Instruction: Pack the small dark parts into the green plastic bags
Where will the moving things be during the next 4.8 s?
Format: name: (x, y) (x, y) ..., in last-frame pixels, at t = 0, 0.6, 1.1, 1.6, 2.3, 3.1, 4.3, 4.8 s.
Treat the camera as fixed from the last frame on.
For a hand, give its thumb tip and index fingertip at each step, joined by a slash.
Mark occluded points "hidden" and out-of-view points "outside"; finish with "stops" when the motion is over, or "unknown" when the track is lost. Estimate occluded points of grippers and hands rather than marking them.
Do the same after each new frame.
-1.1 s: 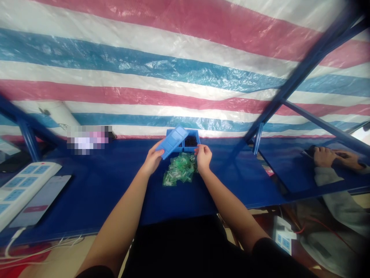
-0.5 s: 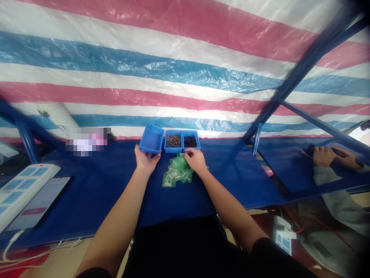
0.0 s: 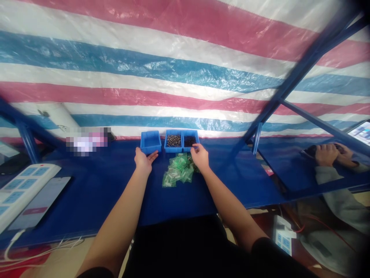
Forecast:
blue plastic bin: (173, 141) (173, 141) (173, 141) (173, 139) (191, 149) (180, 155) (178, 148) (179, 147)
bunch of small brass parts: (173, 141) (173, 141) (174, 141) (173, 140) (190, 152) (182, 157) (179, 155) (179, 157)
left hand: (138, 147)/(144, 147) (149, 149)/(142, 143) (175, 153)/(174, 146) (174, 152)/(173, 149) (180, 162)/(180, 159) (173, 155)/(176, 147) (170, 157)/(172, 146) (170, 157)/(173, 146)
right hand: (194, 149)/(193, 146) (198, 145)/(200, 143) (198, 145)/(198, 144) (198, 145)/(198, 144) (204, 141)/(202, 137) (195, 145)/(192, 142) (183, 150)/(180, 153) (181, 153)/(179, 153)

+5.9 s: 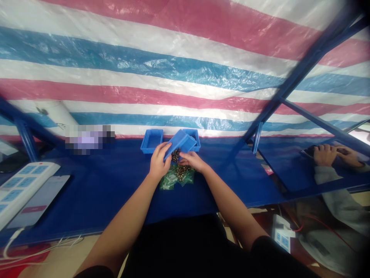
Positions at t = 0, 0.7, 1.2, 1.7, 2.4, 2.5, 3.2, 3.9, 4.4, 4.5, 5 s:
blue plastic bin: (180, 144) (177, 148) (177, 147) (185, 147) (181, 143) (176, 141) (170, 138) (174, 137) (173, 140) stops
bunch of small brass parts: (179, 164) (178, 166) (178, 169) (180, 171) stops
left hand: (169, 155)/(171, 144) (165, 158)/(170, 148) (164, 157)/(170, 148) (172, 158)/(177, 148) (169, 155)/(170, 145) (165, 152)/(163, 142) (161, 146)/(159, 140) (166, 144)/(164, 138) (164, 144)/(166, 145) (166, 144)/(166, 142) (171, 155)/(167, 147)
right hand: (180, 154)/(179, 157) (178, 159)/(177, 152) (178, 160)/(177, 152) (179, 160)/(178, 154) (179, 157)/(177, 158) (179, 156)/(176, 157) (181, 154)/(177, 155) (190, 148)/(190, 144) (182, 154)/(180, 147) (181, 155)/(179, 148) (184, 153)/(180, 146)

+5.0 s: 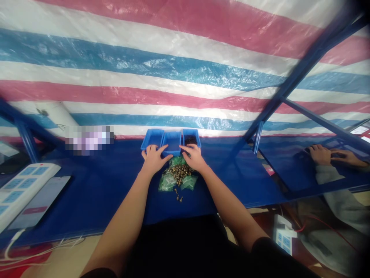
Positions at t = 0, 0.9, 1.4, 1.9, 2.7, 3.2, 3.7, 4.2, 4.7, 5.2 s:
blue plastic bin: (190, 139) (193, 139) (187, 135) (170, 144) (172, 147) (173, 147) (173, 145) (176, 144) (176, 144) (172, 143)
bunch of small black parts: (190, 140) (192, 140) (186, 135) (170, 147) (173, 150) (175, 151) (176, 151) (179, 156) (180, 160) (180, 165)
left hand: (171, 155)/(167, 147) (168, 151)/(169, 148) (167, 148)/(165, 141) (165, 150)/(163, 141) (170, 154)/(162, 140) (172, 155)/(163, 140) (173, 159)/(161, 140) (175, 159)/(164, 140) (174, 159)/(164, 141) (169, 156)/(159, 139)
right hand: (184, 153)/(180, 147) (195, 148)/(190, 147) (192, 149)/(186, 146) (177, 162)/(183, 141) (187, 147)/(179, 151) stops

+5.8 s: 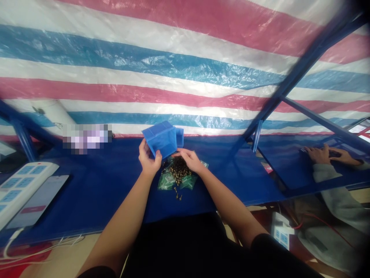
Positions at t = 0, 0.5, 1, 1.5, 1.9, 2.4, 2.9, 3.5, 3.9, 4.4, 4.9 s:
blue plastic bin: (160, 140) (168, 141) (195, 135) (191, 138) stops
bunch of small brass parts: (179, 174) (179, 174) (179, 174) (179, 174) (179, 174) (179, 174) (182, 169) (186, 166) (188, 165) (187, 169) (184, 182)
bunch of small black parts: (179, 164) (179, 164) (179, 164) (179, 164) (179, 164) (179, 164) (183, 165) (180, 161) (178, 158) (176, 156) (175, 157)
pile of green plastic bags: (177, 178) (177, 178) (177, 178) (177, 178) (177, 178) (177, 178) (183, 175) (186, 171) (187, 164) (182, 163) (178, 165)
left hand: (160, 151)/(146, 139) (167, 148)/(156, 133) (158, 146)/(155, 139) (160, 146)/(160, 145) (163, 147)/(162, 145) (181, 160)/(182, 154) (187, 175)/(188, 157) (192, 184)/(193, 166) (182, 173)/(187, 158) (177, 158)/(180, 151) (189, 195)/(193, 177)
right hand: (182, 151)/(173, 154) (184, 150)/(182, 148) (203, 140)/(202, 143) (197, 141)/(199, 138) (192, 145)/(193, 142) stops

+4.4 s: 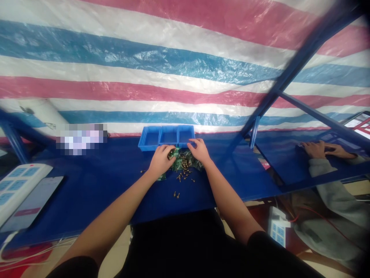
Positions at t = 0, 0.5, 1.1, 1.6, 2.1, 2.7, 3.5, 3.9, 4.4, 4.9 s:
bunch of small brass parts: (184, 168) (181, 181) (170, 170) (170, 168) (165, 160) (176, 172) (174, 182) stops
bunch of small black parts: (172, 154) (170, 156) (168, 156) (167, 156) (165, 156) (169, 158) (169, 162) (171, 164) (170, 171) (169, 170)
pile of green plastic bags: (179, 161) (174, 163) (171, 164) (170, 164) (170, 165) (174, 165) (174, 170) stops
left hand: (174, 157)/(177, 149) (187, 193)/(191, 175) (203, 182)/(203, 167) (196, 165)/(196, 163) (192, 171)/(195, 166) (170, 172)/(167, 154) (167, 170)/(170, 160) (169, 157)/(170, 152) (180, 156)/(182, 148) (172, 157)/(175, 156)
right hand: (189, 144)/(190, 140) (189, 144)/(190, 140) (190, 143)/(191, 139) (196, 140)/(194, 139) (199, 141)/(197, 143) (185, 148)/(183, 152) (176, 156)/(175, 156) (180, 152)/(176, 142) stops

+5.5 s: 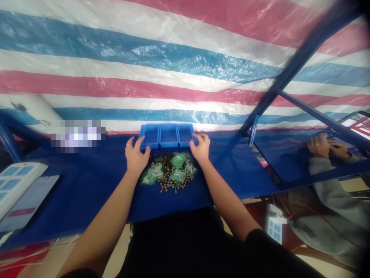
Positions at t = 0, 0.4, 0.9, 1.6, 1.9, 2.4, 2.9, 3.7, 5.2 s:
bunch of small brass parts: (172, 182) (172, 182) (172, 182) (185, 171) (165, 171) (164, 165) (164, 170) (168, 175) (167, 173)
bunch of small black parts: (165, 162) (165, 162) (165, 162) (165, 155) (167, 158) (165, 157) (165, 158) hidden hidden
pile of green plastic bags: (171, 170) (171, 170) (171, 170) (169, 167) (168, 166) (165, 166) (167, 166) (176, 163) (175, 165)
left hand: (149, 148)/(144, 138) (151, 146)/(150, 142) (150, 147)/(137, 135) (180, 175)/(182, 163) (196, 191)/(201, 181) (192, 170)/(194, 167) (200, 180)/(204, 174) (174, 153)/(175, 151) (172, 153)/(169, 145)
right hand: (193, 141)/(193, 136) (189, 142)/(190, 140) (191, 141)/(192, 137) (184, 146)/(181, 146) (193, 139)/(189, 142) (201, 136)/(200, 146) (204, 137)/(203, 145) (206, 136)/(203, 144) (176, 154)/(173, 151)

